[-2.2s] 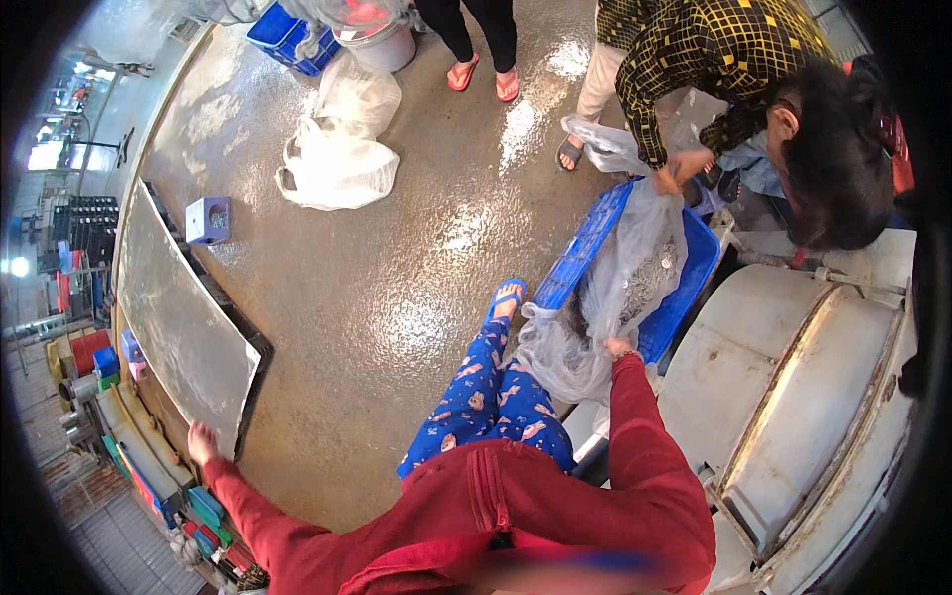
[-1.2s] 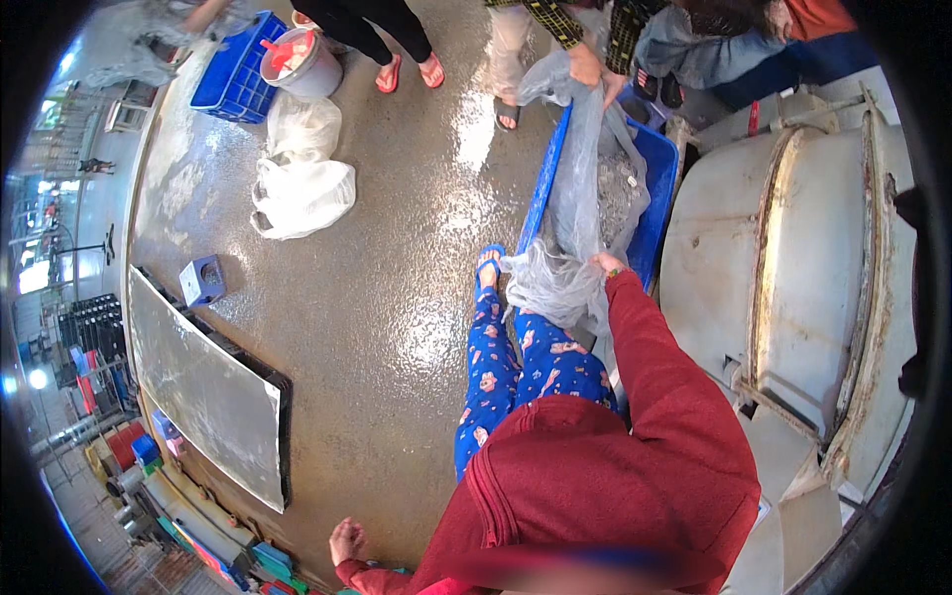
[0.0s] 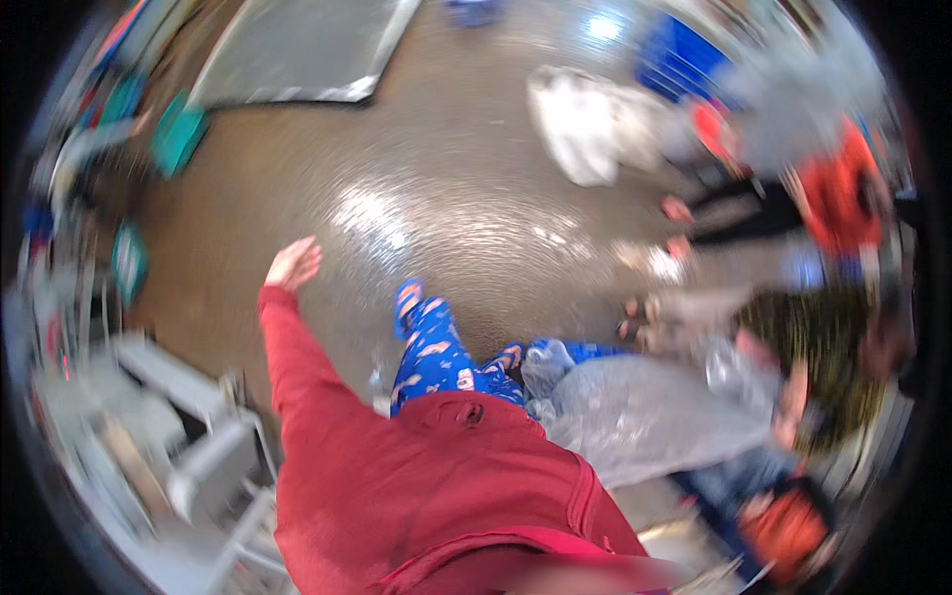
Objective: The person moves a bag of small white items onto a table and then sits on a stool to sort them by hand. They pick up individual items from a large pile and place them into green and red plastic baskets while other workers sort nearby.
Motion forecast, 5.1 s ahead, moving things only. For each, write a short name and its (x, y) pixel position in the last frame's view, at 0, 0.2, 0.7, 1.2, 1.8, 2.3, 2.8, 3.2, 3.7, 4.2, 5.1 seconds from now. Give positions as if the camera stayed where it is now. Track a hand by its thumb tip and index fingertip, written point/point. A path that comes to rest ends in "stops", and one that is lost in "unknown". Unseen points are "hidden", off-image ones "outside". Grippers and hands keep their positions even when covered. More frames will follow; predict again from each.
translucent mesh bag of small white pieces: (647, 416) (671, 394) (584, 252) (496, 111) outside outside outside outside outside stops
left hand: (304, 245)/(312, 242) (242, 275)/(246, 270) (109, 74)/(111, 67) (74, 178)/(74, 180) unknown
right hand: (588, 471)/(584, 472) (616, 435)/(614, 439) (525, 242)/(528, 251) (438, 64)/(442, 77) outside outside outside outside outside outside outside

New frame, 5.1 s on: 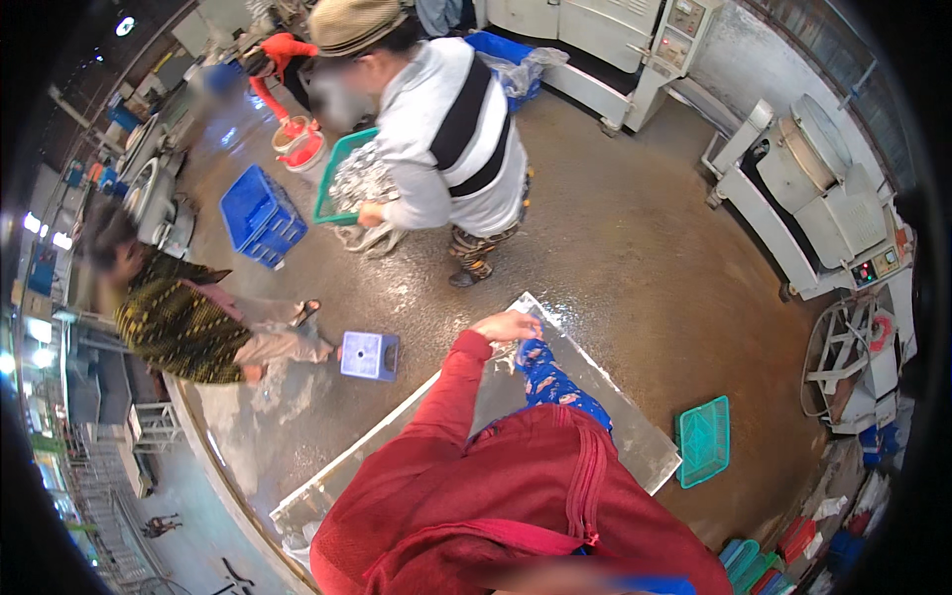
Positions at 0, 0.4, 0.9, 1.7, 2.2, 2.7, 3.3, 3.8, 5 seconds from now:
translucent mesh bag of small white pieces: (515, 74) (515, 74) (515, 74) (515, 74) (498, 73) (502, 84) (499, 71) (499, 67) (455, 39)
left hand: (531, 337)/(534, 320) (532, 175)/(521, 159) (482, 103)/(470, 99) (495, 46)/(489, 52) (509, 67)/(500, 70) (520, 79)/(521, 81) (535, 64)/(534, 65) (525, 62)/(526, 67) (617, 116)/(615, 118)
right hand: (605, 498)/(609, 493) (682, 254)/(684, 256) (648, 135)/(659, 130) (545, 33)/(546, 34) (525, 56)/(525, 55) (535, 72)/(537, 74) (536, 65)/(536, 66) (515, 60)/(514, 69) (507, 26)/(507, 27)

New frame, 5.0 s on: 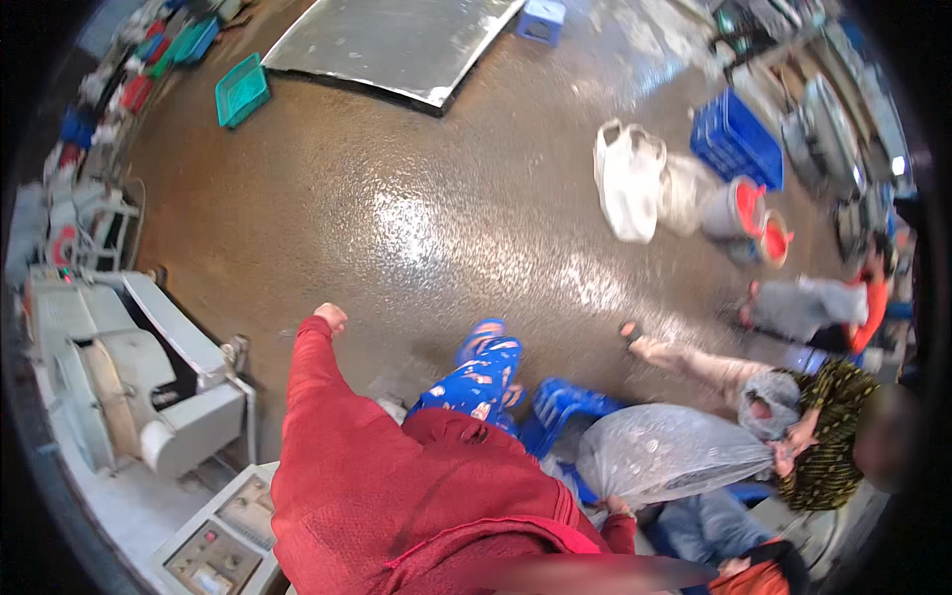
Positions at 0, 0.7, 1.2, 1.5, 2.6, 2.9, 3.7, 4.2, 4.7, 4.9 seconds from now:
translucent mesh bag of small white pieces: (669, 451) (513, 168) (452, 78) (434, 29) outside (293, 12) stops
left hand: (340, 319)/(345, 319) (143, 89)/(148, 81) (123, 95)/(123, 97) outside (225, 26)/(228, 26) (241, 27)/(250, 16) (541, 11)/(576, 19) (525, 261)/(532, 283) (615, 123)/(626, 143) (660, 96)/(664, 110)
right hand: (595, 508)/(594, 509) (519, 198)/(506, 212) (438, 115)/(438, 128) (402, 77)/(396, 84) (345, 4)/(353, 6) (292, 45)/(294, 52) (279, 179)/(306, 224) (248, 158)/(246, 177) (392, 193)/(432, 214) (511, 133)/(540, 144)

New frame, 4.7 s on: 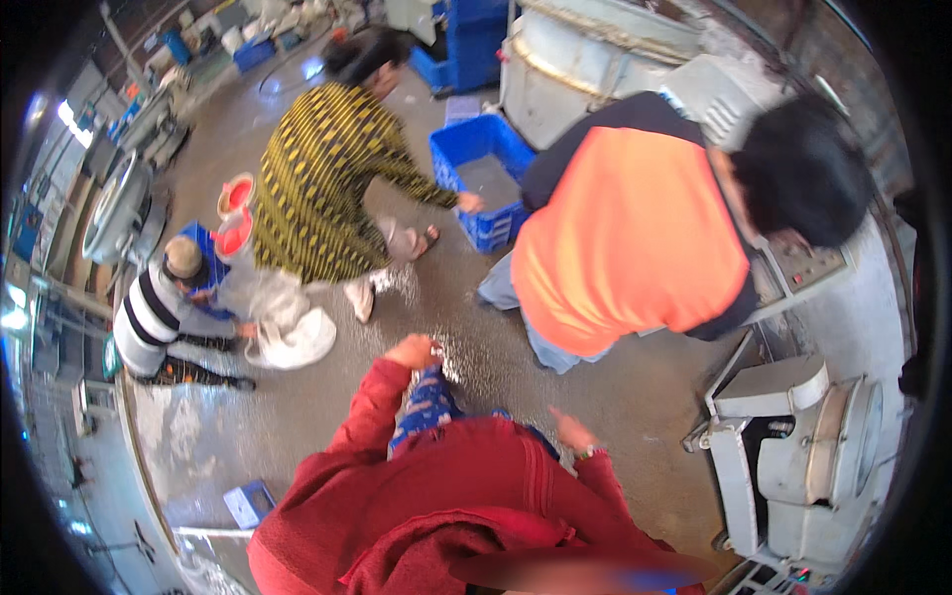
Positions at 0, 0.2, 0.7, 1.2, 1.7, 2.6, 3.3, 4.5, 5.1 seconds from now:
left hand: (442, 362)/(440, 349) (380, 351)/(377, 342) (372, 325)/(374, 312) (449, 347)/(449, 338) (489, 375)/(506, 362) (559, 527)/(571, 522) (567, 544)/(571, 536) (721, 494)/(720, 490) (733, 495)/(736, 485)
right hand: (560, 433)/(549, 409) (479, 412)/(466, 395) (465, 364)/(463, 354) (520, 392)/(520, 382) (457, 541)/(457, 542) outside (510, 592)/(508, 590) outside/(641, 594) (795, 559)/(798, 553)

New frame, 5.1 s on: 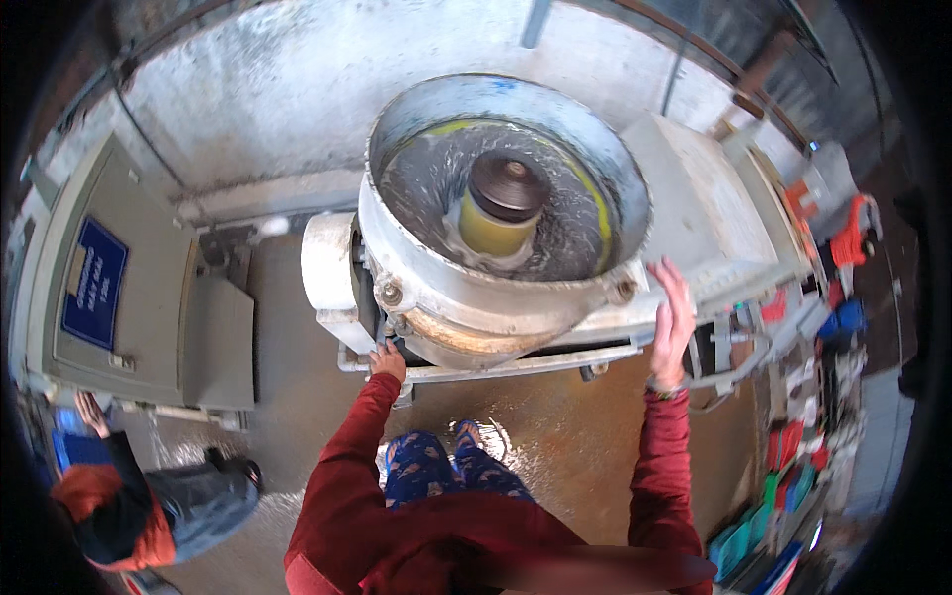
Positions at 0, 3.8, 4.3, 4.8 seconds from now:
left hand: (397, 355)/(384, 341) (407, 502)/(400, 497) (446, 541)/(437, 536) (448, 559)/(441, 564)

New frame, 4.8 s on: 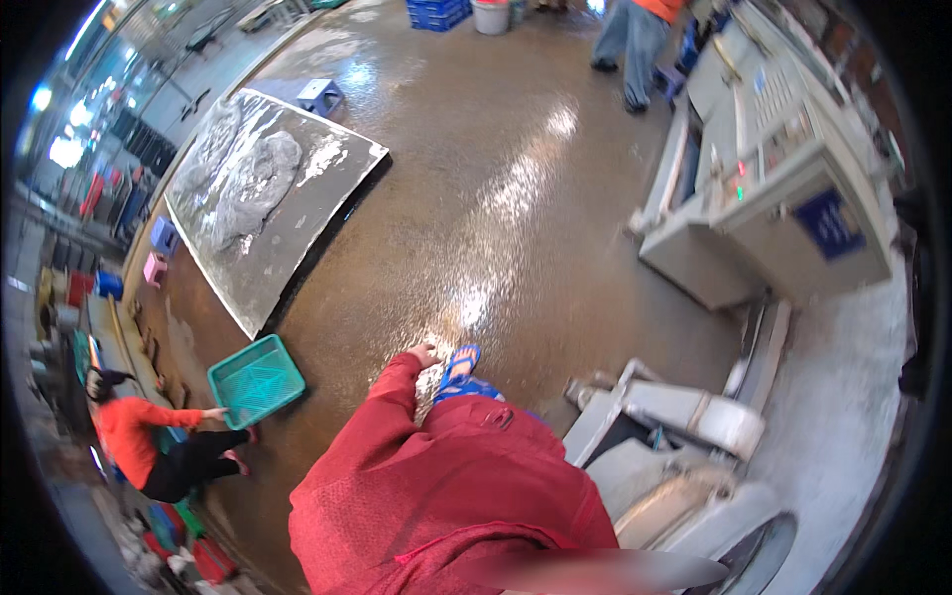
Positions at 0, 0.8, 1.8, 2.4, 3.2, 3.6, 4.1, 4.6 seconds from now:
left hand: (439, 362)/(432, 347) (378, 256)/(349, 231) (362, 60)/(353, 55) (361, 51)/(346, 56) (330, 48)/(319, 63) (344, 39)/(343, 46) (327, 60)/(325, 68) (324, 72)/(325, 79)
right hand: (831, 516)/(850, 518) (755, 248)/(757, 251) (540, 110)/(542, 113) outside/(477, 2) (357, 28)/(369, 30) (327, 44)/(326, 48) (315, 51)/(316, 52) (345, 49)/(348, 48)

